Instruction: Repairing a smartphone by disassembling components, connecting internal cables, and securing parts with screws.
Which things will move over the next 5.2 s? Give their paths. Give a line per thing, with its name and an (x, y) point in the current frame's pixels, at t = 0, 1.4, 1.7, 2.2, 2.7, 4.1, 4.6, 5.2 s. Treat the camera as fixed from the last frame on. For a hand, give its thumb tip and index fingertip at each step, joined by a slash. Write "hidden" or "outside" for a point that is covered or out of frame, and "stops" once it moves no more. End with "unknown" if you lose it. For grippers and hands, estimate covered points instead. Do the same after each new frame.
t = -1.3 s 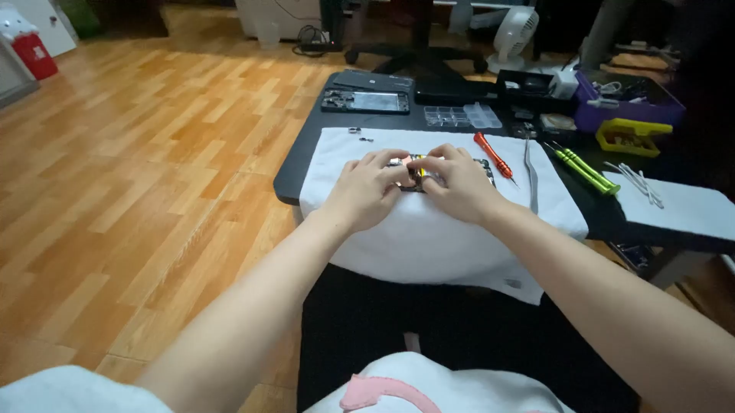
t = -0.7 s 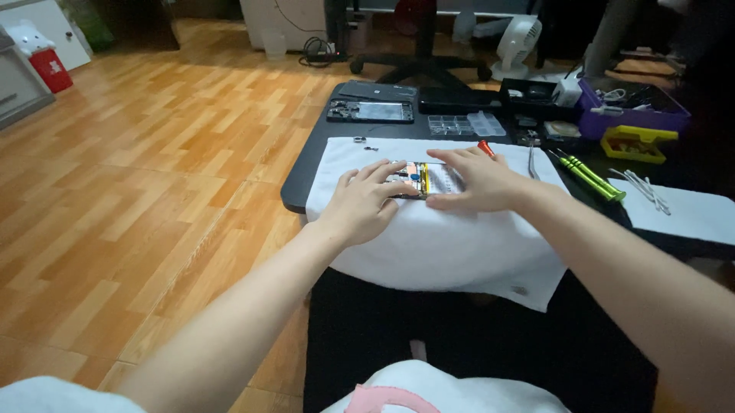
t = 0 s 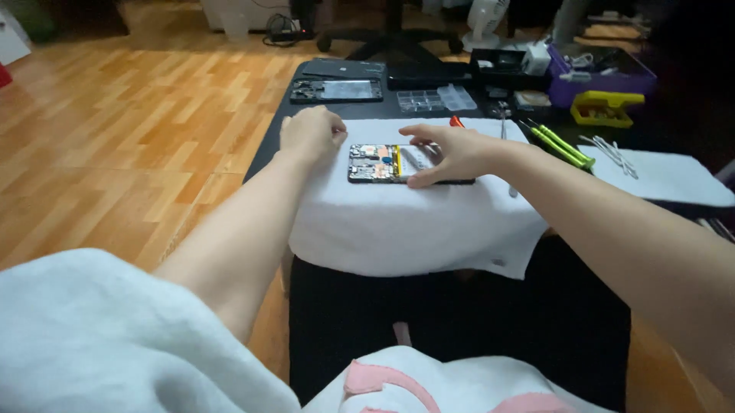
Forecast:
tiny dark phone component with flex connector: hidden (367, 135) (365, 143) (358, 148) (361, 150) hidden hidden hidden
left hand: (338, 134)/(346, 129) (363, 135)/(364, 130) (365, 145)/(360, 137) (332, 152)/(350, 147) (342, 150)/(362, 147) (357, 152)/(366, 158) (349, 144)/(363, 155) (330, 120)/(343, 120)
right hand: (408, 187)/(402, 133) (367, 126)/(361, 128) (363, 144)/(359, 131) (364, 153)/(358, 136) (384, 137)/(372, 134) (408, 144)/(400, 145) stops

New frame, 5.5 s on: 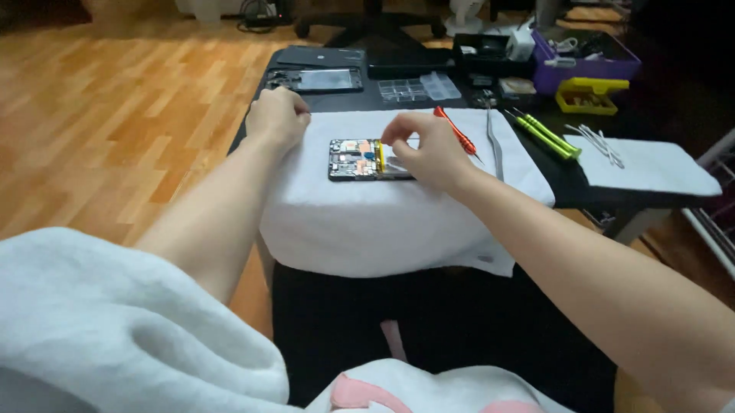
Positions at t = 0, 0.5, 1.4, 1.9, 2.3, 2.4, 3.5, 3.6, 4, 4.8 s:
small square camera module: hidden (353, 110) (354, 154) (355, 154) (352, 152) (353, 152) (349, 156) stops
left hand: (301, 116)/(309, 110) (351, 106)/(356, 99) (316, 149)/(341, 143) (326, 153)/(345, 151) (329, 155)/(346, 152) (329, 157)/(346, 153) (333, 156)/(345, 158) (329, 154)/(344, 158) (307, 145)/(333, 135) (318, 152)/(336, 148)
right hand: (397, 144)/(381, 141) (361, 96)/(341, 105) (352, 153)/(358, 148) (353, 153)/(358, 145) (373, 149)/(356, 145) (376, 151)/(358, 145) (356, 164)/(353, 149) (354, 165)/(356, 152) (347, 162)/(352, 155) (342, 157)/(354, 161)

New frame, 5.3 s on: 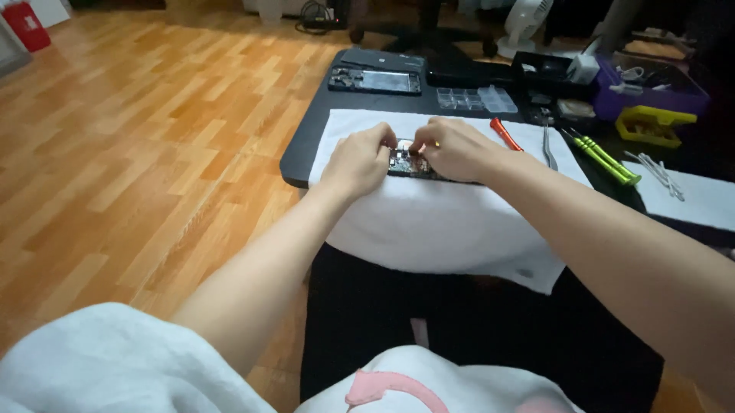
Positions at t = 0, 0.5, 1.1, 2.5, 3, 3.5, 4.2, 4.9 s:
right hand: (429, 148)/(413, 157) (434, 157)/(415, 149) (426, 146)/(413, 156) (409, 156)/(409, 151) (404, 149)/(402, 152) (409, 156)/(409, 150) (413, 155)/(408, 149) (421, 153)/(409, 153)

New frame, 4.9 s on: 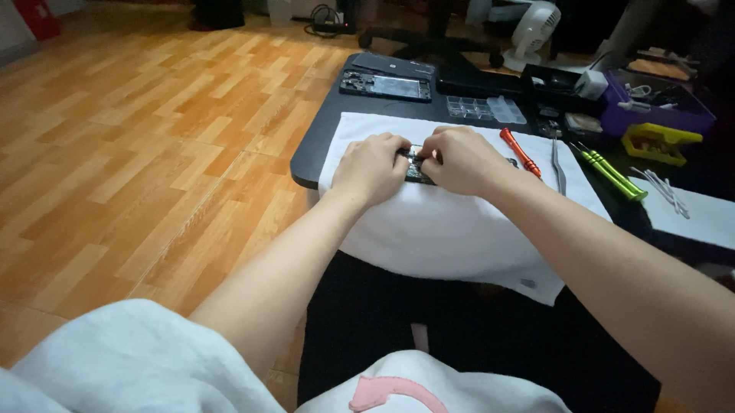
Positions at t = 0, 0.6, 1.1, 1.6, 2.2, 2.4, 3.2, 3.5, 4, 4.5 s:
right hand: (432, 159)/(419, 159) (435, 163)/(425, 154) (432, 163)/(421, 158) (425, 163)/(412, 161) (442, 154)/(424, 160) (451, 154)/(427, 148) (427, 155)/(416, 153) (439, 146)/(431, 142) (424, 161)/(425, 152) (428, 148)/(425, 141)

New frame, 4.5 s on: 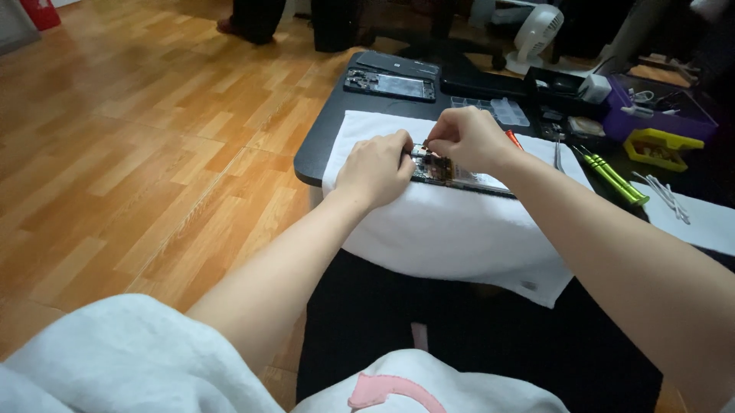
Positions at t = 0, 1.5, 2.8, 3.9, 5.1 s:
left hand: (404, 156)/(409, 153) (405, 156)/(409, 155) (405, 155)/(408, 155) (413, 163)/(416, 167) (408, 160)/(419, 153)
right hand: (432, 147)/(429, 141) (436, 157)/(420, 139) (422, 164)/(422, 158) (447, 172)/(431, 171) (453, 171)/(436, 139)

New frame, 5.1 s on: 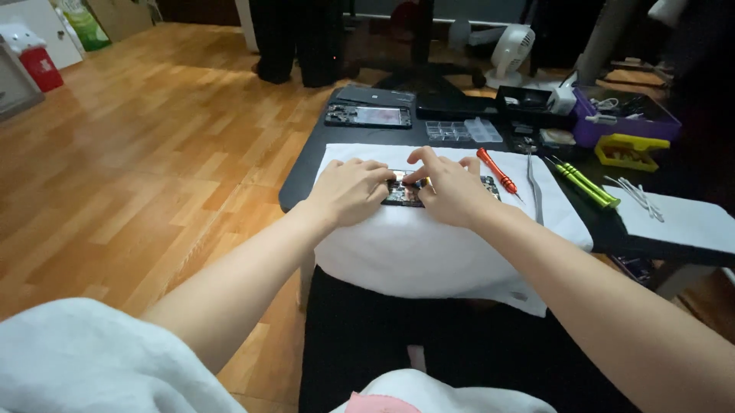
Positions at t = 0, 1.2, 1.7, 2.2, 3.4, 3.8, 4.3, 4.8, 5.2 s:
white cotton swab: hidden hidden hidden hidden (631, 195) (622, 188) (617, 187) (557, 163) (486, 135)
left hand: (384, 187)/(396, 179) (394, 186)/(398, 183) (390, 157)/(403, 163) (385, 182)/(404, 187) (398, 181)/(402, 183) (402, 177)/(405, 181) (404, 178)/(404, 186) (398, 178)/(402, 175) (394, 173)/(402, 166)
right hand: (429, 193)/(410, 165) (419, 193)/(408, 166) (430, 202)/(420, 139) (453, 192)/(443, 144) (634, 203)/(646, 203) (621, 187)/(622, 182) (610, 168)/(610, 175) (609, 154)/(619, 160) (467, 144)/(468, 138)

